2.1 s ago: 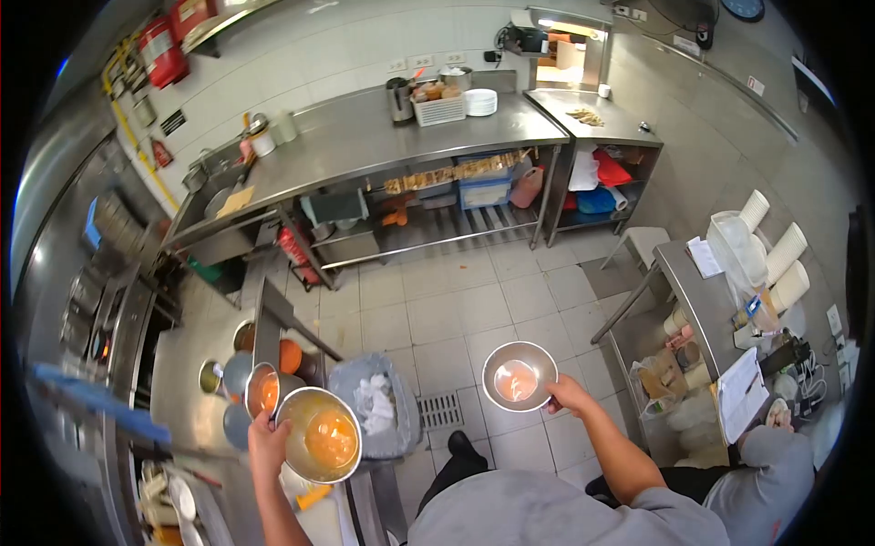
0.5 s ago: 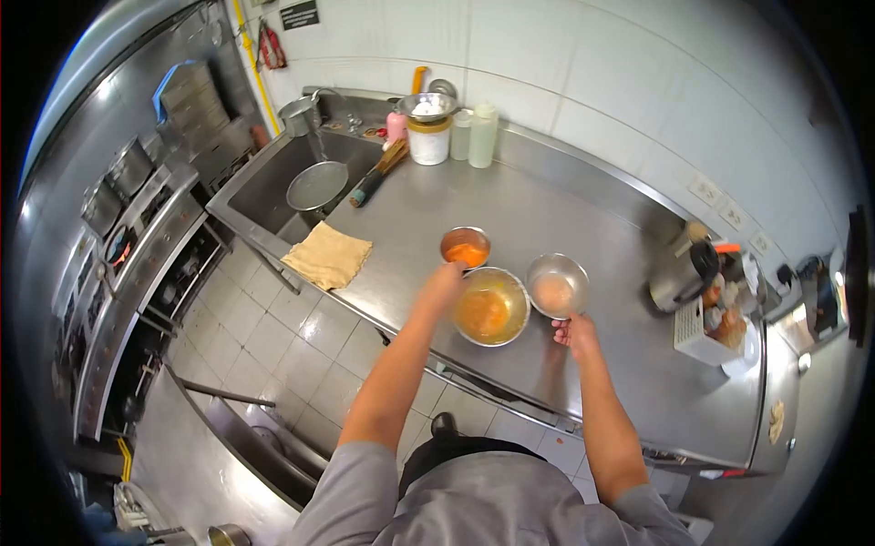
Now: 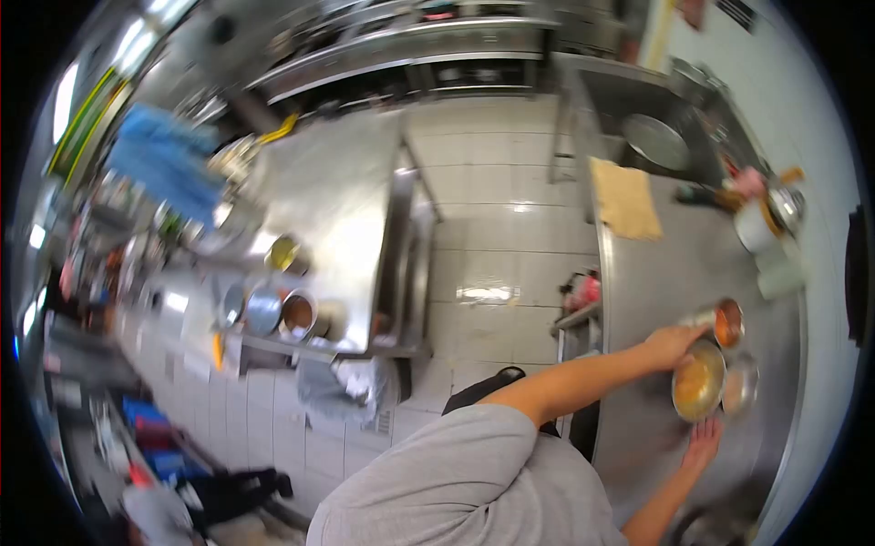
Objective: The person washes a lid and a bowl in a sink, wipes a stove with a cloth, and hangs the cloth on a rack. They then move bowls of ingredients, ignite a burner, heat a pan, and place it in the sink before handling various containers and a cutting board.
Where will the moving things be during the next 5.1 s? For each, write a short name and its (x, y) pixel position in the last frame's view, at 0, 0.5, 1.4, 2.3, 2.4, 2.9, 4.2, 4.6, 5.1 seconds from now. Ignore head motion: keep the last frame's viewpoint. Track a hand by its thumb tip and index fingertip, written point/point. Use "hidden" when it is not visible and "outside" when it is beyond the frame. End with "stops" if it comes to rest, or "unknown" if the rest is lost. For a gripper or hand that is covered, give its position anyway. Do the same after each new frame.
steel pot of yellow oil: (287, 255) (287, 255) (281, 256) (638, 243) (663, 267) (692, 294) stops
steel pot of brown sauce: (299, 315) (299, 315) (299, 315) (299, 315) (299, 315) (299, 315) (639, 337) (671, 345) (628, 345)
left hand: (685, 349)/(697, 318) (338, 298)/(330, 287) (258, 312)/(245, 302) (263, 309)/(249, 297) (259, 307)/(246, 296) (271, 313)/(251, 293) (279, 321)/(262, 292) (273, 317)/(261, 292) (255, 302)/(245, 296)
right hand: (722, 424)/(716, 415) (688, 324)/(684, 315) (293, 268)/(291, 252) (625, 260)/(635, 265) (662, 274)/(671, 277) (447, 245)/(452, 241) (650, 357)/(648, 356) (684, 370)/(676, 371) (530, 267)/(531, 269)

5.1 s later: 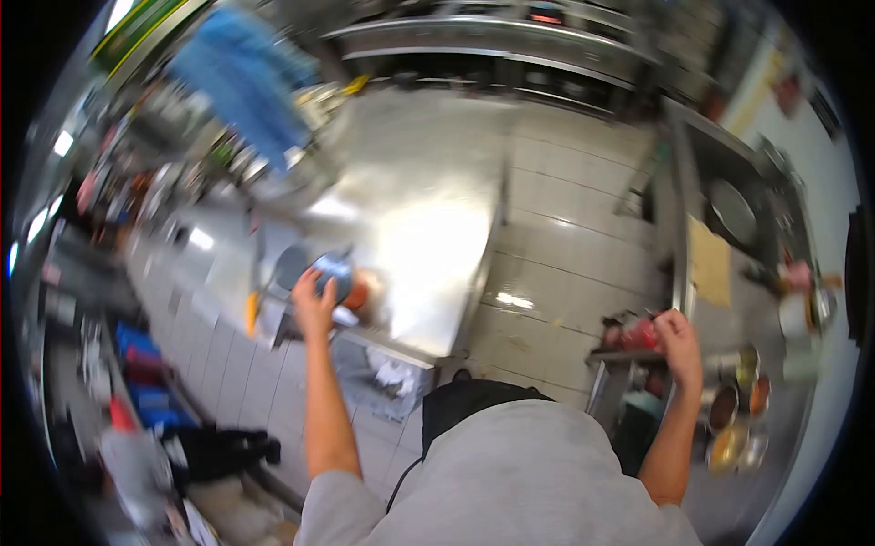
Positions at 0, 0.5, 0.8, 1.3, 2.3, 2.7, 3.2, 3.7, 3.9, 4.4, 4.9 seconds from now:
round dark gray lid: (332, 277) (338, 278) (341, 276) (343, 283) (357, 295) (382, 307) (391, 307) stops
small steel ladle: (344, 252) (344, 252) (338, 257) (347, 257) (339, 268) (332, 267) (340, 265) (333, 267) (334, 261) (323, 257) (306, 261)
small steel ladle: hidden hidden hidden hidden hidden (293, 280) (291, 281) (289, 282) (286, 275) (278, 267) (276, 257)
left hand: (330, 279)/(317, 269) (294, 293)/(297, 279) (296, 285)/(299, 281) (308, 281)/(300, 272) (317, 293)/(316, 287) (346, 314)/(342, 307) (303, 281)/(302, 277) (273, 282)/(275, 285) (266, 291)/(270, 292) (266, 299)/(275, 301) (267, 296)/(265, 289)
right hand: (657, 321)/(655, 323) (346, 262)/(340, 238) (334, 261)/(343, 249) (340, 264)/(346, 254) (354, 256)/(353, 254) (358, 247)/(356, 251) (381, 274)/(380, 269) (365, 278)/(374, 275) (365, 277)/(374, 273) (355, 277)/(364, 274) (324, 279)/(327, 287)

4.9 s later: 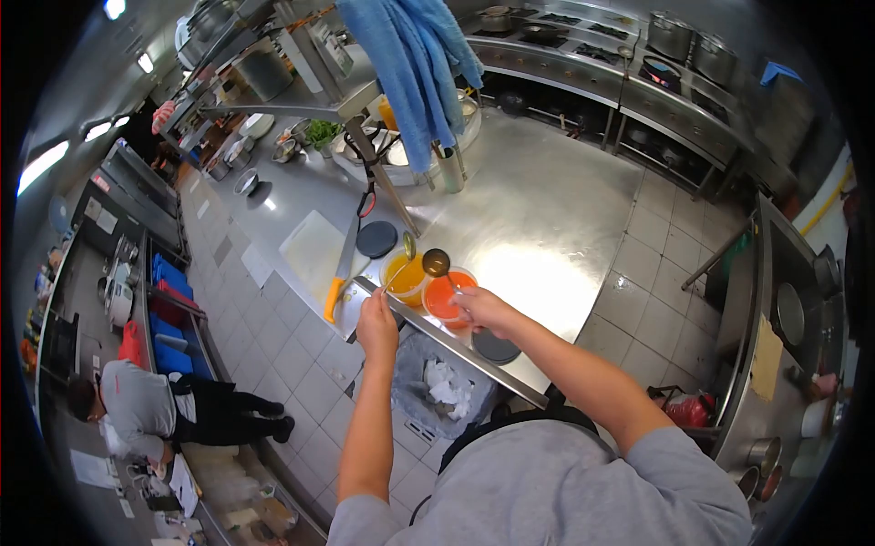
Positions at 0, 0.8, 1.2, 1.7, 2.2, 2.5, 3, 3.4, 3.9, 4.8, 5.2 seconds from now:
round dark gray lid: (496, 343) (496, 343) (496, 343) (496, 343) (496, 343) (496, 343) (496, 343) (496, 343) (506, 319) (444, 288) (441, 287)
round dark gray lid: (376, 239) (376, 239) (376, 239) (376, 239) (376, 239) (376, 239) (376, 239) (376, 239) (379, 239) (388, 228) (396, 262)
small steel ladle: (440, 269) (583, 286) (738, 363) (799, 467) (823, 375) hidden hidden hidden hidden hidden hidden
small steel ladle: (406, 254) (586, 275) (746, 357) (805, 457) (827, 363) (806, 324) hidden hidden hidden hidden hidden
left hand: (384, 293)/(381, 285) (577, 347)/(587, 298) (678, 406)/(708, 370) (714, 416)/(726, 405) (675, 392)/(679, 379) (619, 403)/(614, 387) (518, 388)/(514, 380) (363, 243)/(355, 240) (367, 246)/(365, 247) (378, 232)/(383, 218) (401, 279)/(404, 253)
right hand: (457, 294)/(456, 303) (577, 314)/(562, 319) (717, 381)/(709, 378) (780, 485)/(776, 481) (815, 384)/(812, 383) (803, 331)/(802, 330) (745, 281)/(744, 275) (524, 339)/(528, 305) (517, 300)/(526, 299) (449, 321)/(437, 300) (447, 320)/(435, 299)

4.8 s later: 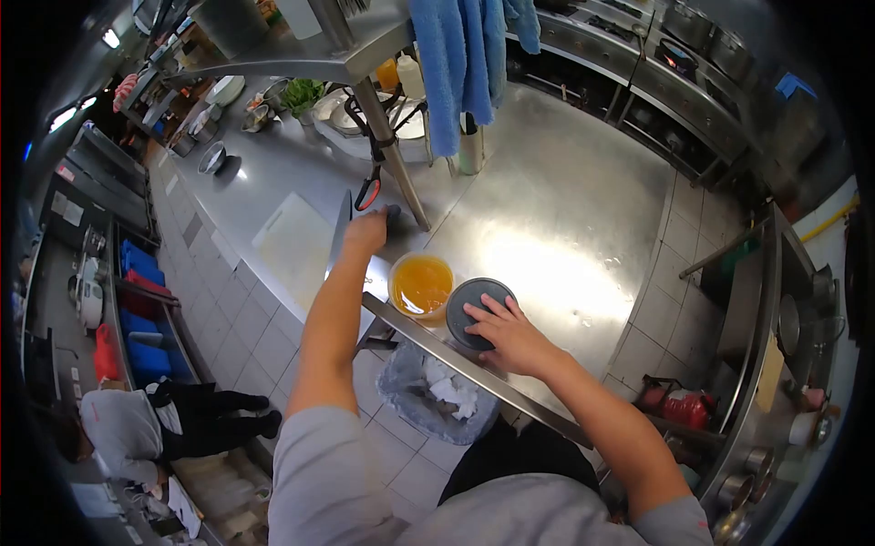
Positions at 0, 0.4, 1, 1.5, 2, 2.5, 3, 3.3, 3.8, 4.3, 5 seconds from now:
plastic tub of red-orange sauce: (481, 318) (482, 318) (495, 299) (506, 302) (529, 280) (292, 338) (255, 294) (242, 231) (241, 175) (239, 162) (239, 162)
plastic tub of yellow sauce: (422, 287) (422, 283) (434, 267) (433, 267) (433, 267) (433, 267) (428, 264) (421, 261) (407, 253) (404, 251) (312, 244)
round dark gray lid: (481, 314) (481, 316) (499, 299) (507, 294) (530, 273) (267, 334) (241, 286) (232, 220) (233, 168) (232, 156) (232, 156)
round dark gray lid: (390, 218) (413, 275) (429, 257) (429, 259) (429, 259) (429, 259) (426, 247) (424, 243) (413, 235) (407, 244) (310, 237)
left hand: (379, 225)/(384, 206) (423, 300)/(425, 264) (445, 289)/(447, 258) (489, 289)/(473, 288) (494, 292)/(485, 256) (236, 356)/(248, 333) (222, 300)/(228, 289) (214, 229)/(219, 226) (220, 177)/(221, 183) (360, 234)/(381, 225) (291, 242)/(308, 213)
right hand: (487, 354)/(471, 329) (485, 354)/(470, 329) (499, 331)/(492, 306) (533, 292)/(538, 295) (562, 271)/(560, 279) (375, 297)/(414, 264) (406, 273)/(447, 215) (409, 272)/(440, 213) (388, 253)/(441, 216) (431, 248)/(454, 255) (326, 237)/(344, 233)

